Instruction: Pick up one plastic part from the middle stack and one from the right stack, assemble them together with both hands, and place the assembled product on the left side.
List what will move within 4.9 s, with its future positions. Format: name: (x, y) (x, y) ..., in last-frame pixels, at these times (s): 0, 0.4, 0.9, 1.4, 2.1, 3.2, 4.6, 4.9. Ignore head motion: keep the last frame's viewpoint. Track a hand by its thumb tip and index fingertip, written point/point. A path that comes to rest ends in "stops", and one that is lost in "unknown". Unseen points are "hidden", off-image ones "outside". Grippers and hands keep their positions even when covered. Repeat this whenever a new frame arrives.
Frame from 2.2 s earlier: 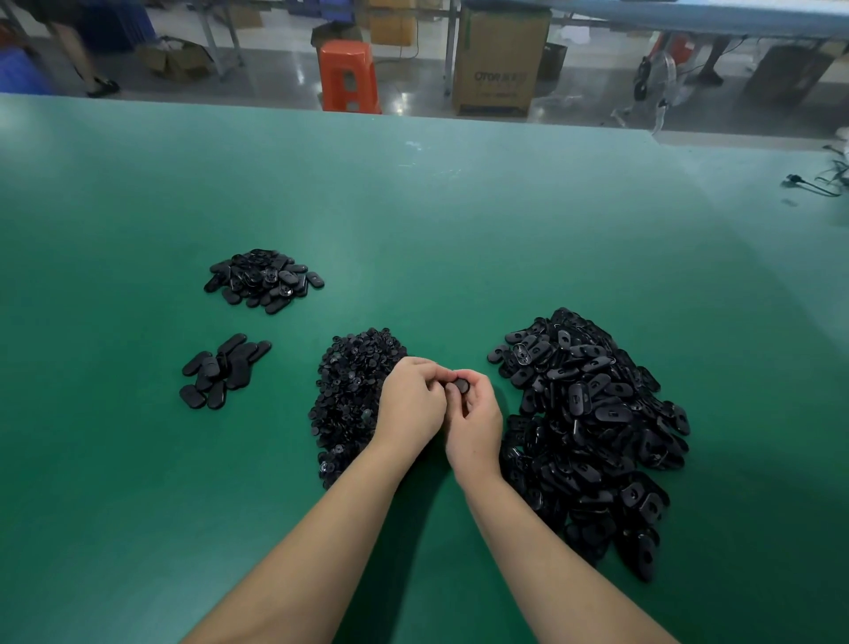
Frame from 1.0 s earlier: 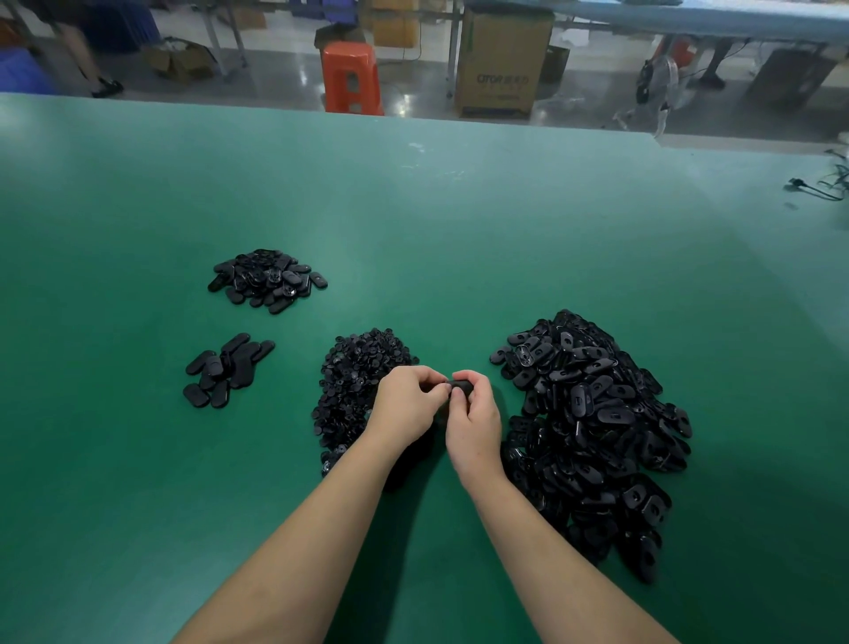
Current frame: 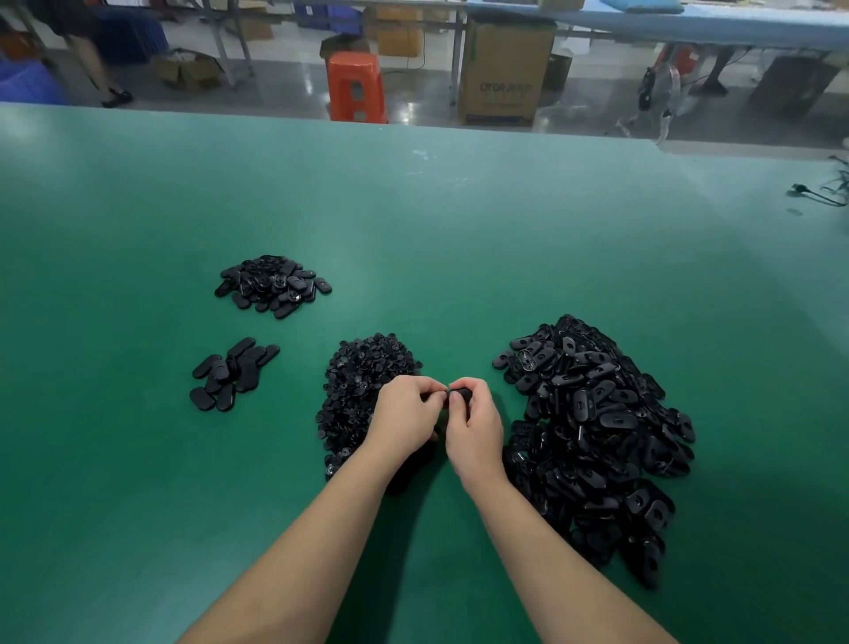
black oval plastic shell: (458, 393) (439, 376) (271, 383) (265, 381) (257, 379) stops
left hand: (439, 393)/(450, 397) (430, 376)/(432, 376) (261, 389)/(260, 387) (266, 398)/(269, 386) (318, 380)/(328, 373) (320, 388)/(332, 375) (367, 389)/(362, 389) (364, 384)/(365, 389)
right hand: (456, 396)/(451, 391) (456, 388)/(454, 380) (447, 391)/(442, 392) (446, 393)/(440, 395) (435, 397)/(430, 396) (525, 336)/(523, 340) (459, 384)/(451, 368) (459, 386)/(449, 372)

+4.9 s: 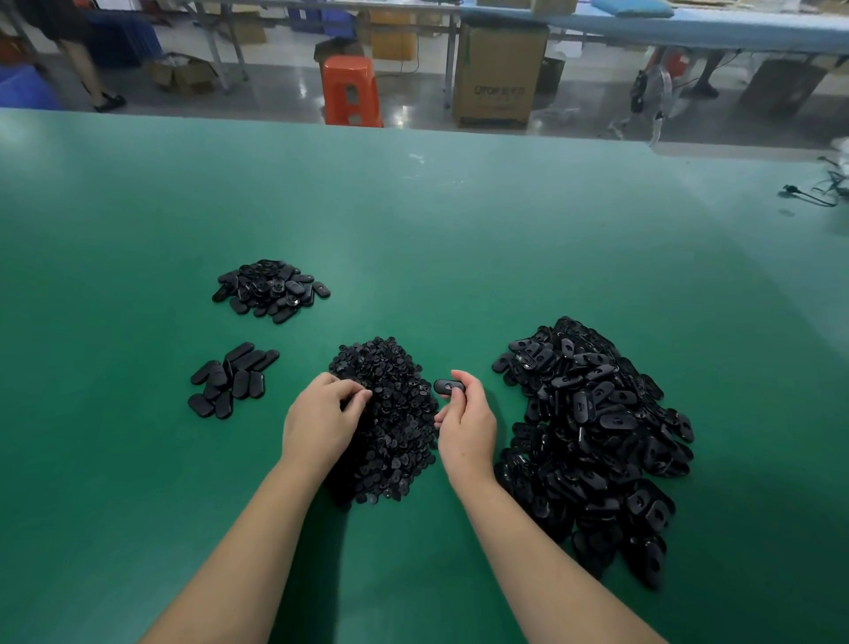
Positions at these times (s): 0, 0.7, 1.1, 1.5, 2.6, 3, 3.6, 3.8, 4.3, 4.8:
small black plastic button: hidden (349, 382) (354, 380) (419, 383) (439, 381) (436, 380) (441, 383) (441, 386) hidden hidden
left hand: (365, 388)/(366, 393) (345, 389)/(350, 381) (350, 391)/(353, 380) (412, 388)/(416, 385) (434, 384)/(434, 380) (429, 387)/(436, 379) (435, 388)/(440, 382) (429, 391)/(443, 382) (428, 388)/(440, 387) (433, 389)/(442, 389)

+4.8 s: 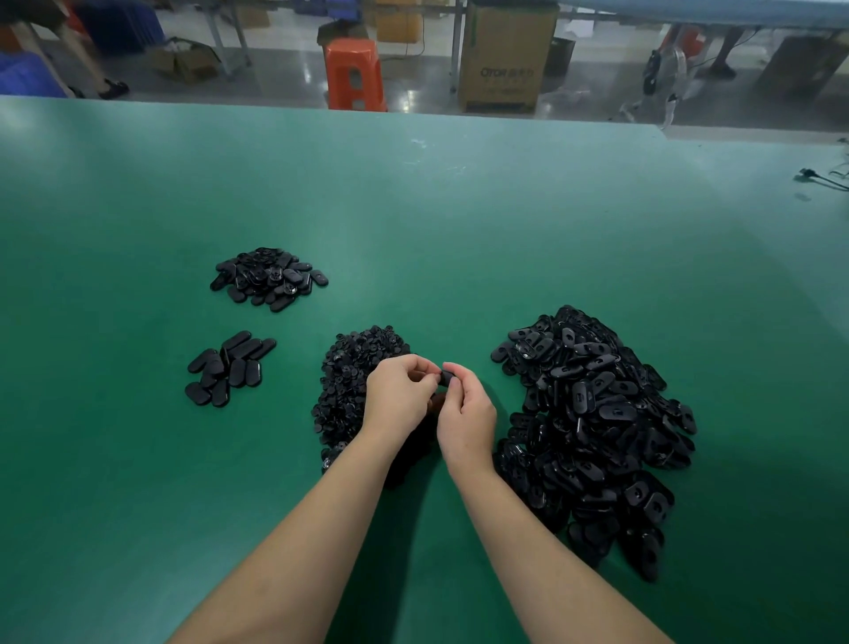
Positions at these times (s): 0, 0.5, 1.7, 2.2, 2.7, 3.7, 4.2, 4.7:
black oval plastic shell: (444, 377) (436, 374) (444, 379) (446, 380) (445, 383) (269, 371) (271, 362) (266, 361)
left hand: (429, 379)/(439, 379) (438, 376)/(430, 365) (434, 380)/(434, 381) (434, 383)/(434, 385) (428, 379)/(435, 383) (272, 374)/(259, 372) (263, 379)/(271, 383) (279, 363)/(281, 361)
right hand: (457, 379)/(442, 367) (454, 382)/(438, 371) (443, 383)/(436, 374) (443, 384)/(437, 375) (441, 383)/(436, 379) (443, 383)/(432, 382) stops

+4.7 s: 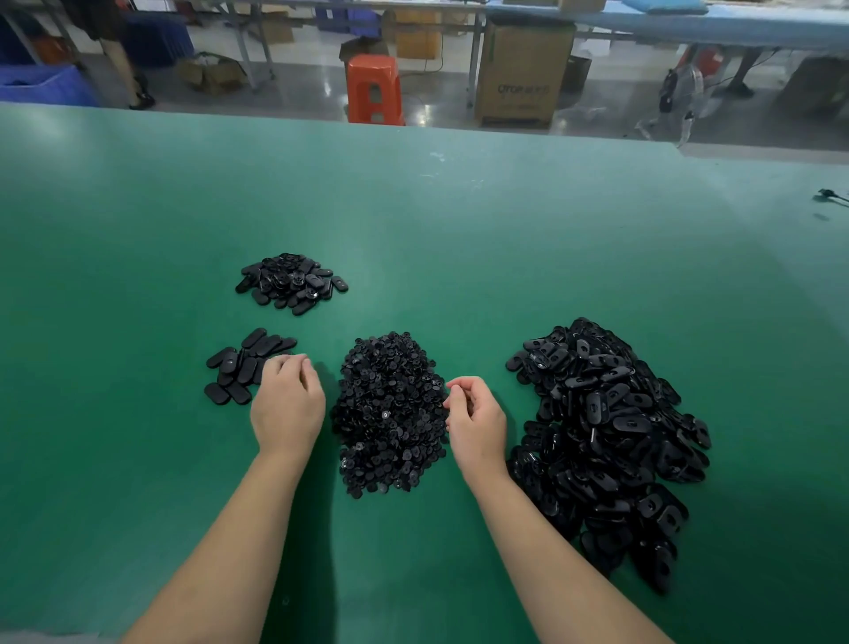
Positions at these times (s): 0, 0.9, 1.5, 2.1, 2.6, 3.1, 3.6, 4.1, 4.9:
black oval plastic shell: hidden hidden (529, 348) (466, 372) (473, 378) (485, 378) (486, 378) (484, 380) (474, 382)
left hand: (301, 365)/(302, 363) (332, 372)/(339, 374) (332, 375)/(341, 377) (336, 377)/(344, 376) (344, 378)/(350, 377) (351, 379)/(348, 368) (353, 382)/(353, 388) (355, 384)/(354, 391) (352, 381)/(354, 380)
right hand: (455, 389)/(444, 391) (514, 359)/(531, 347) (546, 360)/(539, 350) (477, 364)/(466, 368) (480, 380)/(479, 369) (475, 377)/(488, 376) (484, 374)/(482, 374) (481, 378)/(471, 379) (478, 375)/(463, 384)

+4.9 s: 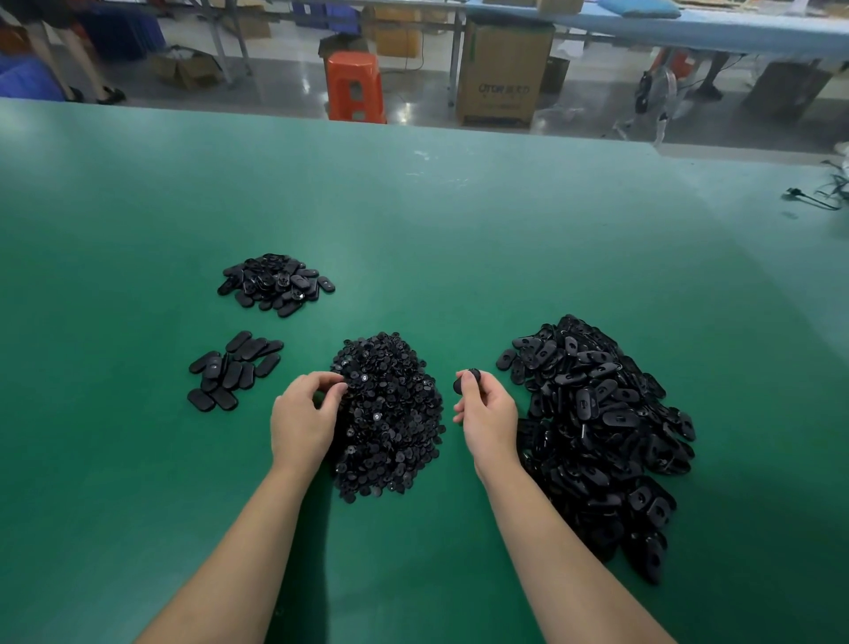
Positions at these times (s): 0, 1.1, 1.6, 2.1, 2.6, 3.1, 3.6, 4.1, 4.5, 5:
small black plastic button: hidden hidden hidden hidden (343, 372) (422, 364) (423, 365) (423, 365) (432, 370) (450, 375)
left hand: (342, 384)/(345, 383) (329, 390)/(338, 382) (338, 391)/(334, 392) (328, 385)/(332, 390) (337, 374)/(342, 375) (411, 369)/(419, 359) (418, 369)/(425, 356) (417, 367)/(418, 364) (424, 370)/(430, 368) (447, 376)/(451, 377)
right hand: (469, 374)/(455, 383) (458, 382)/(455, 377) (456, 384)/(452, 382) (456, 385)/(452, 383) (462, 385)/(460, 368) stops

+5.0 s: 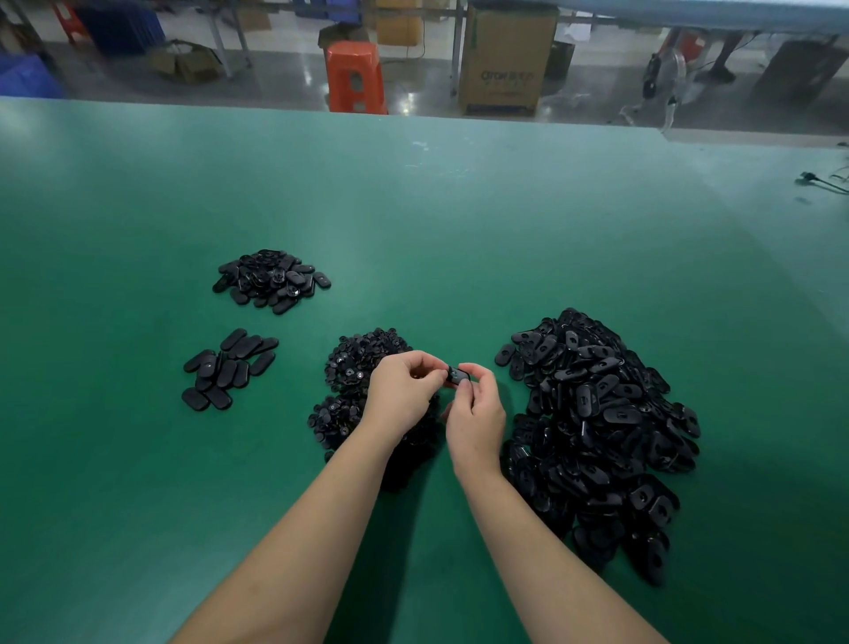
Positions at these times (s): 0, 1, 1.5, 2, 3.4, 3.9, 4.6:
left hand: (443, 373)/(447, 374) (444, 372)/(453, 374) (452, 374)/(448, 367) (448, 380)/(451, 375) (446, 391)/(442, 399) (453, 393)/(444, 398) (443, 377)/(448, 382)

